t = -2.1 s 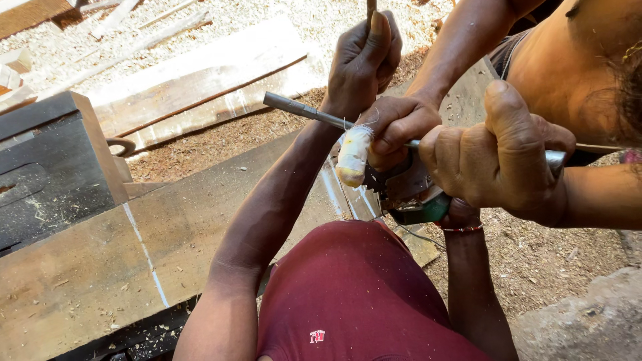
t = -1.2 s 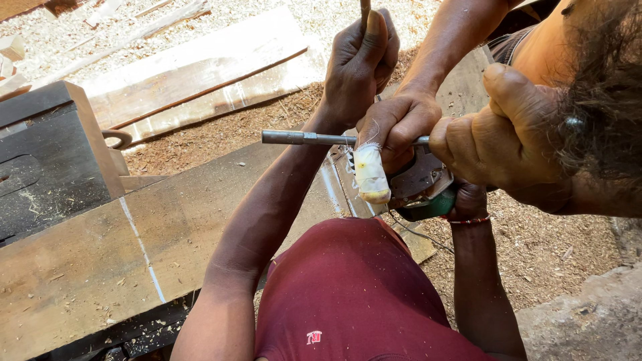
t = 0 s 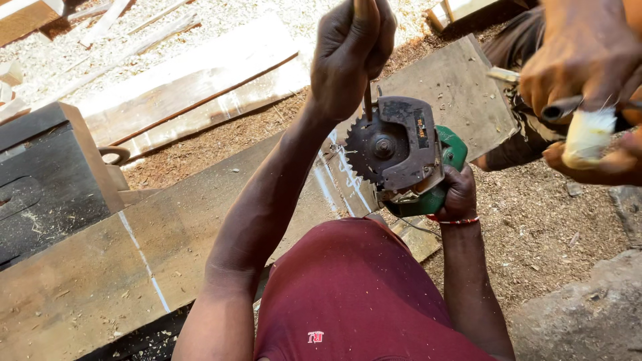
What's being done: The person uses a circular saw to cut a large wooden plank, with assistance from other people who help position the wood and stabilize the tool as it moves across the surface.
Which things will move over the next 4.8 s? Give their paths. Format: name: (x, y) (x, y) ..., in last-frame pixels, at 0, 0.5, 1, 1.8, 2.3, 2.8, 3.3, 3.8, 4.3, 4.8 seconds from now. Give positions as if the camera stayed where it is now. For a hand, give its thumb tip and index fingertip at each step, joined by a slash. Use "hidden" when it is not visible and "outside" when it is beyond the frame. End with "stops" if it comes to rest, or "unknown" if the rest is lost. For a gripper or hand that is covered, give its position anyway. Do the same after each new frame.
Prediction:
green circular saw: (406, 155) (418, 143) (408, 138) (371, 179) (365, 192) (361, 199) (364, 204) (362, 201) (368, 199) (370, 200)
thin metal file: (364, 50) (208, 109) (216, 227) (220, 173) hidden hidden hidden hidden hidden hidden
left hand: (355, 9)/(378, 49) (201, 108)/(236, 116) (221, 222)/(209, 215) (226, 208)/(198, 204) (240, 200)/(218, 192) (238, 198)/(218, 192) (236, 195)/(215, 189) (234, 201)/(215, 195) stops
right hand: (439, 162)/(431, 141) (452, 155)/(438, 143) (447, 156)/(428, 141) (400, 182)/(393, 161) (382, 197)/(376, 182) (374, 207)/(374, 194) (368, 215)/(370, 206) (366, 221)/(368, 208) (367, 221)/(371, 211) (367, 222)/(372, 213)

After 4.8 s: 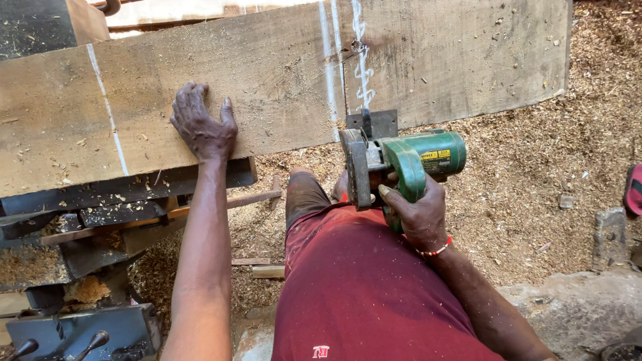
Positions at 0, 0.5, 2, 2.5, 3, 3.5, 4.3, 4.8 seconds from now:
green circular saw: (396, 165) (398, 161) (395, 161) (396, 158) (397, 157) (399, 156) (387, 154) (386, 150)
left hand: (227, 103)/(206, 88) (227, 103)/(204, 90) (232, 101)/(209, 88) (231, 101)/(209, 88) (231, 99)/(209, 88) (229, 96)/(210, 86) (233, 85)/(205, 74) (234, 83)/(210, 74)
right hand: (383, 189)/(391, 181) (383, 188)/(391, 179) (389, 181)/(394, 173) (391, 179)/(395, 170) (392, 178)/(394, 170) (396, 174)/(398, 165) (394, 167)/(396, 156) (391, 165)/(395, 160)

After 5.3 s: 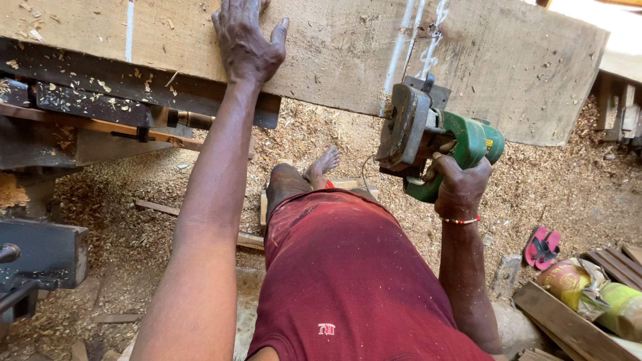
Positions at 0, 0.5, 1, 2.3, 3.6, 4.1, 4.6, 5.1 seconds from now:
green circular saw: (436, 138) (443, 105) (444, 86) (464, 29) (474, 115) (448, 201) (446, 203) (418, 201)
large wooden plank with chalk lines: (321, 50) (321, 50) (321, 50) (321, 50) (321, 50) (321, 50) (167, 22) (160, 6)
left hand: (281, 20)/outside (282, 20)/(265, 2) (282, 23)/(265, 2) (280, 34)/(262, 3) (262, 39)/(247, 11) (258, 39)/(244, 14) (273, 38)/(257, 11) (299, 36)/(289, 8)
right hand: (437, 155)/(442, 149) (447, 120)/(453, 112) (453, 102)/(458, 90) (479, 40)/(494, 23) (500, 112)/(499, 110) (474, 197)/(474, 201) (470, 199)/(465, 198) (443, 191)/(438, 192)

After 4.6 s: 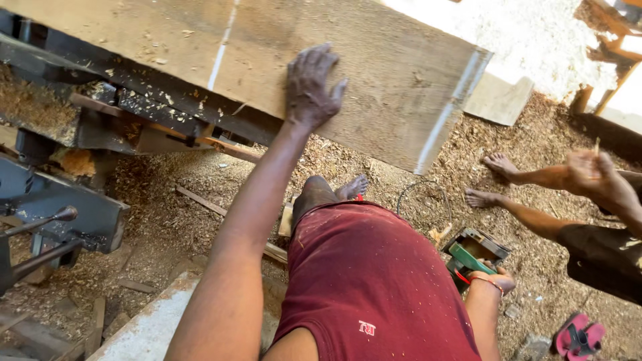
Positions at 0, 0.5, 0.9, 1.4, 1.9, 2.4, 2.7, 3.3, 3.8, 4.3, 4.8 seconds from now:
green circular saw: (473, 257) (444, 249) (434, 244) (436, 232) (401, 192) (364, 148) (354, 140) (361, 119) (364, 117) (371, 109) (371, 93)
large wooden plank with chalk lines: (256, 55) (252, 42) (258, 32) (279, 47) stops
left hand: (342, 82)/(334, 58) (368, 86)/(363, 61) (249, 61)/(237, 31) (260, 67)/(251, 36) (291, 68)/(283, 35) (300, 67)/(293, 37) (303, 60)/(298, 31) (286, 62)/(295, 23) (289, 50)/(296, 26) (304, 49)/(305, 22) (305, 52)/(302, 19)
right hand: (499, 258)/(493, 256) (472, 244)/(467, 244) (463, 250)/(459, 251) (451, 253)/(459, 240) (415, 214)/(425, 196) (367, 165)/(372, 153) (362, 154)/(368, 144) (368, 127)/(397, 109) (370, 125)/(398, 109) (379, 118)/(402, 103) (383, 100)/(393, 90)

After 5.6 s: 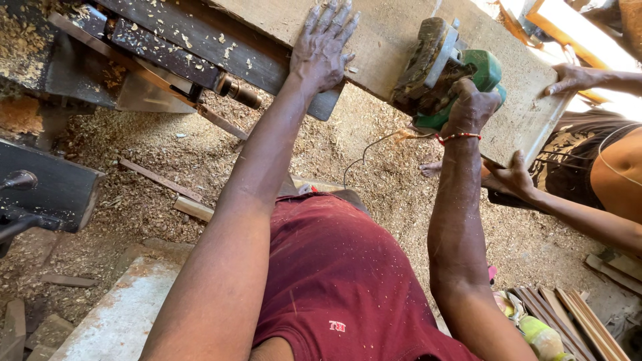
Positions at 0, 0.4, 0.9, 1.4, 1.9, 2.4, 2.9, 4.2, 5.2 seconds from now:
green circular saw: (445, 76) (458, 63) (468, 49) (482, 34) (454, 146) (416, 273) (406, 284) (442, 261) (422, 160)
large wooden plank with chalk lines: (386, 42) (386, 42) (386, 42) (386, 42) (386, 42) (386, 42) outside (390, 43) (371, 58)
left hand: (354, 52)/(356, 14) (354, 58)/(357, 18) (351, 69)/(354, 28) (348, 77)/(353, 34) (345, 76)/(346, 34) (344, 80)/(346, 39) (343, 97)/(345, 54) (318, 92)/(311, 43) (316, 76)/(310, 24)
right hand: (461, 84)/(468, 76) (470, 72)/(474, 66) (482, 58)/(488, 52) (497, 36)/(502, 38) (478, 146)/(478, 146) (425, 277)/(426, 271) (401, 305)/(406, 295) (455, 273)/(455, 269) (429, 175)/(431, 161)

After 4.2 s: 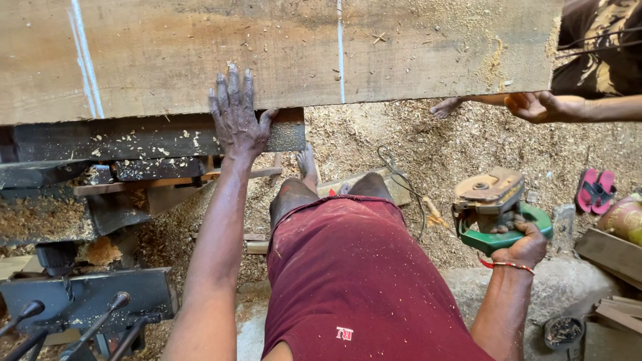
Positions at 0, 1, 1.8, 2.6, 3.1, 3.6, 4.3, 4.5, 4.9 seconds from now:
green circular saw: (498, 213) (380, 141) (353, 123) (352, 112) (351, 108) (351, 104) (350, 85) (350, 77) (352, 54)
large wooden plank with chalk lines: (276, 54) (259, 83) stops
left hand: (277, 110)/(246, 73) (269, 95)/(236, 56) (265, 82)/(239, 51) (265, 68)/(244, 44) unknown
right hand: (518, 222)/(518, 216) (392, 154)/(391, 137) (369, 132)/(368, 118) (368, 117)/(371, 107) (367, 113)/(371, 102) (365, 112)/(379, 88) (363, 94)/(367, 80) (363, 85)/(369, 72) (367, 60)/(371, 49)

